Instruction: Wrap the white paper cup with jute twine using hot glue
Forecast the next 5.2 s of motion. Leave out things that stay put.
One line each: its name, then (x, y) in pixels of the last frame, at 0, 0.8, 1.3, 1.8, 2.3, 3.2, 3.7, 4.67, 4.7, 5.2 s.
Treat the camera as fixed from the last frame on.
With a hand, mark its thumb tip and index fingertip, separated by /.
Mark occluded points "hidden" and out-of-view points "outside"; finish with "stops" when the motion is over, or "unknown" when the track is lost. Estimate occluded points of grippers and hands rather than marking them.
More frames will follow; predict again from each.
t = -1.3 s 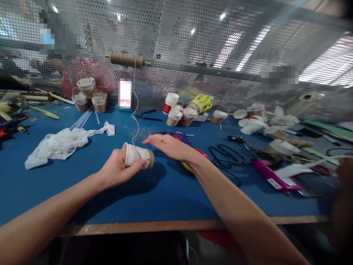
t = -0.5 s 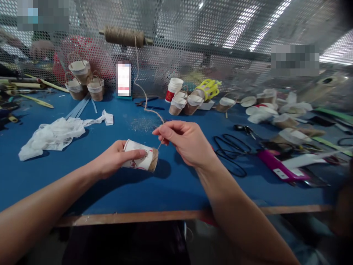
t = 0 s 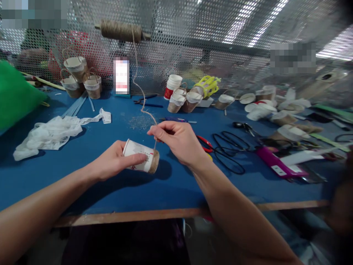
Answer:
white paper cup with twine-wrapped base: (141, 157) (141, 153) (140, 153) (136, 145) (132, 142) (136, 142) (135, 141) (140, 153) (139, 153) (134, 145)
jute twine strand: (143, 107) (144, 105) (144, 105) (146, 106) (141, 105) (142, 105) (141, 105) (133, 108) (133, 108) (134, 101)
left hand: (148, 157)/(147, 161) (145, 161)/(142, 167) (145, 161)/(139, 170) (142, 149)/(144, 146) (139, 140)/(141, 137) (140, 144)/(144, 144) (141, 147)/(145, 144) (147, 152)/(141, 164) (147, 152)/(142, 163) (140, 143)/(138, 153)
right hand: (149, 127)/(149, 135) (144, 132)/(145, 141) (144, 134)/(144, 142) (150, 124)/(153, 135) (146, 147)/(150, 147) (149, 145)/(152, 145) (147, 143)/(153, 145) (143, 135)/(136, 141) (143, 136)/(136, 142) (188, 108)/(185, 109)

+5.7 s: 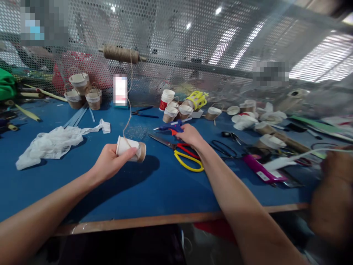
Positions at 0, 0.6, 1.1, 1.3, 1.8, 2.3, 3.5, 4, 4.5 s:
blue hot glue gun: (176, 129) (171, 137) (172, 141) (172, 142) (171, 144) (172, 146) (170, 151) (169, 152) (168, 153)
left hand: (137, 150)/(131, 161) (134, 150)/(131, 158) (134, 151)/(133, 158) (134, 151)/(132, 158) (134, 147)/(133, 156) (133, 146)/(134, 153) (133, 141)/(134, 147) stops
right hand: (172, 131)/(173, 129) (162, 149)/(163, 150) (164, 152)/(169, 158) (165, 153)/(170, 159) (163, 155)/(172, 162) (164, 158)/(173, 165) (165, 162)/(169, 164) (165, 164)/(164, 161) (165, 161)/(169, 167)

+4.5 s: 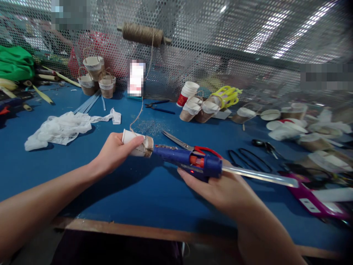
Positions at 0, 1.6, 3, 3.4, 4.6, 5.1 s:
blue hot glue gun: (191, 160) (193, 165) (200, 155) (200, 155) (191, 162) (189, 164)
left hand: (145, 138)/(143, 146) (145, 140)/(145, 148) (146, 156)/(143, 164) (145, 152)/(140, 164) (145, 141)/(145, 148) (144, 141)/(143, 149)
right hand: (181, 168)/(186, 175) (184, 169)/(188, 177) (191, 162)/(186, 166) (191, 167)/(185, 165) (184, 169)/(186, 176) (182, 170)/(184, 177)

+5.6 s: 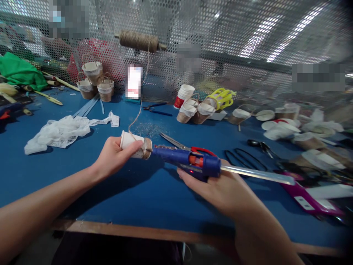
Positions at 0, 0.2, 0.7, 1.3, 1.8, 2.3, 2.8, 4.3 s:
white paper cup with twine-wrapped base: (136, 145) (136, 145) (136, 146) (138, 148) (137, 147) (139, 150) (142, 156) (143, 158)
blue hot glue gun: (190, 160) (188, 162) (192, 160) (194, 154) (196, 126) (185, 132) (192, 138) (192, 138)
jute twine strand: (141, 106) (140, 106) (141, 106) (142, 106) (140, 103) (143, 104) (141, 106) (153, 107)
left hand: (142, 143)/(140, 153) (142, 143)/(141, 151) (142, 144)/(140, 155) (143, 149)/(135, 162) (142, 150)/(133, 160) (144, 154)/(134, 166) (147, 160)/(138, 169) (148, 166)/(137, 173)
right hand: (181, 167)/(182, 177) (180, 171)/(179, 175) (183, 174)/(178, 169) (182, 166)/(187, 176) (190, 128)/(191, 135) (178, 126)/(180, 135) (142, 139)/(144, 142) (154, 136)/(157, 141)

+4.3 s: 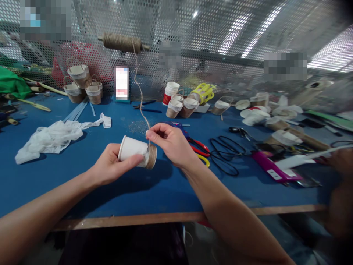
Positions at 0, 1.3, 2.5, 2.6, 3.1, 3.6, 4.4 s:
white paper cup with twine-wrapped base: (137, 152) (138, 151) (136, 150) (136, 150) (135, 151) (127, 146) (125, 141)
jute twine strand: (141, 105) (141, 104) (139, 104) (139, 104) (138, 103) (132, 106) (131, 102)
left hand: (142, 158)/(133, 166) (140, 165)/(147, 164) (144, 158)/(143, 152) (144, 158)/(143, 153) (143, 159)/(141, 155) (136, 141)/(137, 138) (135, 143)/(134, 138)
right hand: (145, 132)/(148, 136) (142, 137)/(146, 139) (141, 139)/(144, 142) (141, 139)/(144, 141) (139, 141)/(142, 143) (142, 134)/(146, 141) (137, 146)/(142, 147)

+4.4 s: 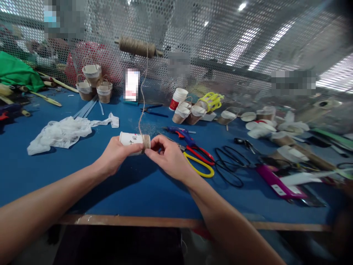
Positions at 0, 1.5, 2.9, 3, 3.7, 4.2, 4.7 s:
blue hot glue gun: (184, 135) (184, 132) (187, 134) (184, 141) (184, 149) stops
jute twine strand: (144, 105) (145, 96) (145, 101) stops
left hand: (145, 146)/(143, 140) (146, 144)/(142, 140) (139, 146)/(136, 141) (140, 147)/(138, 142) (142, 150)/(142, 144) (142, 150)/(142, 145) (141, 153)/(142, 146)
right hand: (146, 149)/(151, 150) (188, 135)/(188, 136) (177, 145)/(178, 149) (175, 149)/(178, 156) (173, 157)/(172, 155) (171, 158)/(175, 162) (173, 156)/(174, 159)

